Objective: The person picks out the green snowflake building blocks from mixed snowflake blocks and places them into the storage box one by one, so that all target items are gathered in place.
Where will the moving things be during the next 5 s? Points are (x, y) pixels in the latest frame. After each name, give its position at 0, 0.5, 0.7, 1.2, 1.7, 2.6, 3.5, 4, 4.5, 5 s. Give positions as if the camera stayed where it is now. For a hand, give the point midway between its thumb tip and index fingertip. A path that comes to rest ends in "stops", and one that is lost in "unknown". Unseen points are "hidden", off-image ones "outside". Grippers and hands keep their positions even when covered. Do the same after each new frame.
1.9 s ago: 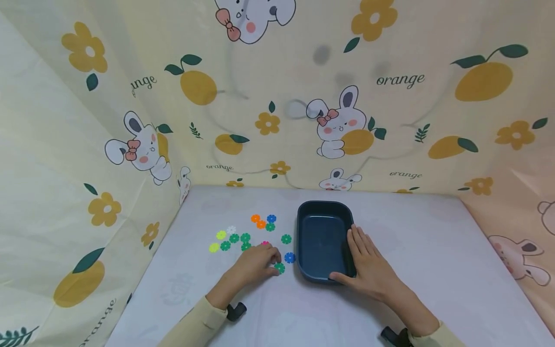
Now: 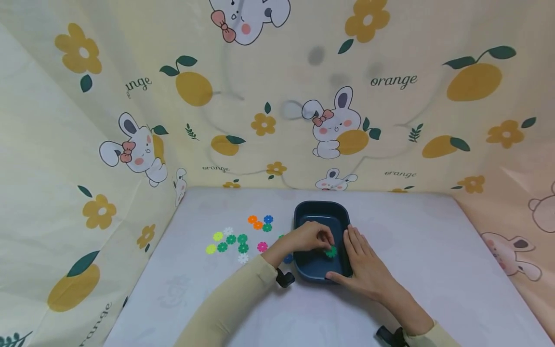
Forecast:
green snowflake block: (282, 238) (282, 238) (282, 238) (282, 238) (282, 238) (285, 236) (325, 233) (331, 244) stops
left hand: (336, 246) (336, 252) (337, 252) (318, 228) (290, 233) (289, 230) (329, 229) (335, 238) (336, 239) (309, 215)

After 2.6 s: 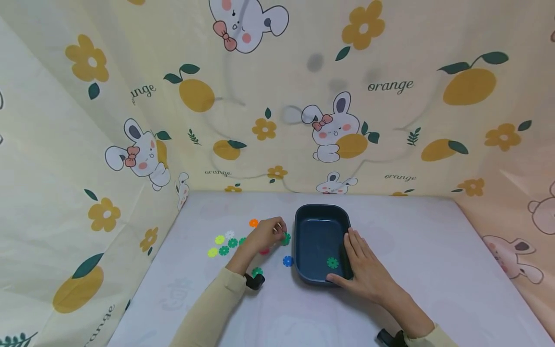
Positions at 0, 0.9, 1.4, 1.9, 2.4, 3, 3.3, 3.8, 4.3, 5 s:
green snowflake block: (286, 239) (326, 236) (332, 247) stops
green snowflake block: (268, 231) (268, 231) (268, 231) (268, 231) (268, 231) (268, 231) (269, 231) (270, 230) (282, 220) (317, 228)
left hand: (290, 233) (329, 232) (336, 241) (337, 242) (310, 218) (275, 228) (274, 229) (275, 230) (286, 217) (320, 223)

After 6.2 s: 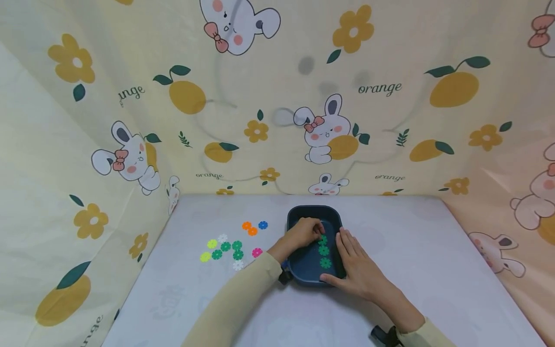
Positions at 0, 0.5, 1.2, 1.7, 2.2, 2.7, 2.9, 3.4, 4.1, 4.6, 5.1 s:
green snowflake block: (237, 245) (237, 245) (237, 245) (237, 245) (237, 244) (241, 240) (251, 232) (282, 215) (320, 221) (323, 222) (322, 226)
left hand: (327, 234) (328, 231) (285, 226) (248, 241) (243, 245) (247, 238) (256, 230) (286, 213) (323, 217) (327, 218) (327, 221)

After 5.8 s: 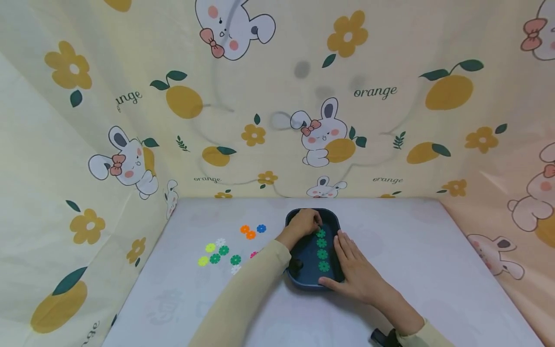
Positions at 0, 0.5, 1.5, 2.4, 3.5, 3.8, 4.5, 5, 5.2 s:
green snowflake block: (250, 281) (250, 281) (250, 281) (250, 279) (288, 251) (302, 254) (311, 265) stops
left hand: (324, 225) (312, 216) (257, 278) (255, 280) (292, 246) (309, 249) (319, 258) (320, 256) (312, 250)

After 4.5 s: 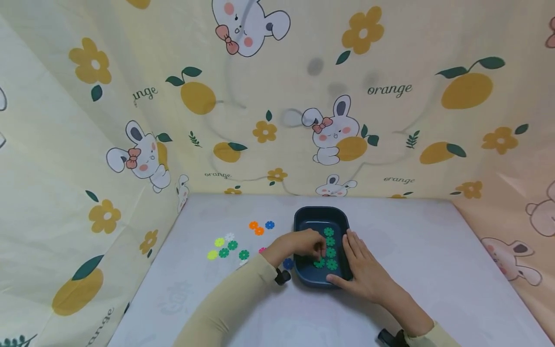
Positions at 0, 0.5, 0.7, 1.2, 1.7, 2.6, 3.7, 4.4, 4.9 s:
green snowflake block: (244, 254) (244, 254) (244, 254) (244, 254) (244, 254) (249, 250) (314, 240) (319, 251) (319, 252)
left hand: (327, 256) (328, 255) (321, 248) (280, 241) (253, 252) (255, 246) (321, 237) (326, 246) (324, 241)

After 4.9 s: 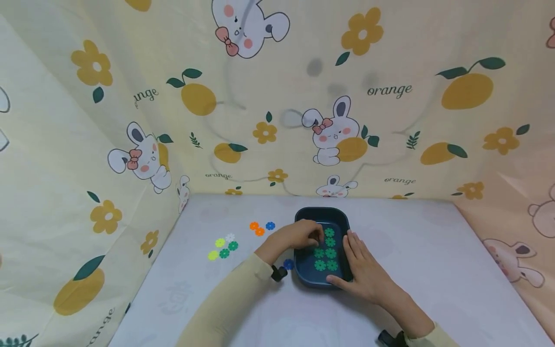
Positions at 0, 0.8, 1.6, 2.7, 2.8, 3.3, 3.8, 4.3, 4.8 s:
green snowflake block: (233, 246) hidden (233, 245) (277, 226) (285, 227) (314, 232) (322, 239) (320, 242) (318, 243)
left hand: (324, 242) (261, 237) (239, 246) (282, 225) (290, 224) (320, 228) (329, 234) (326, 237) (322, 230)

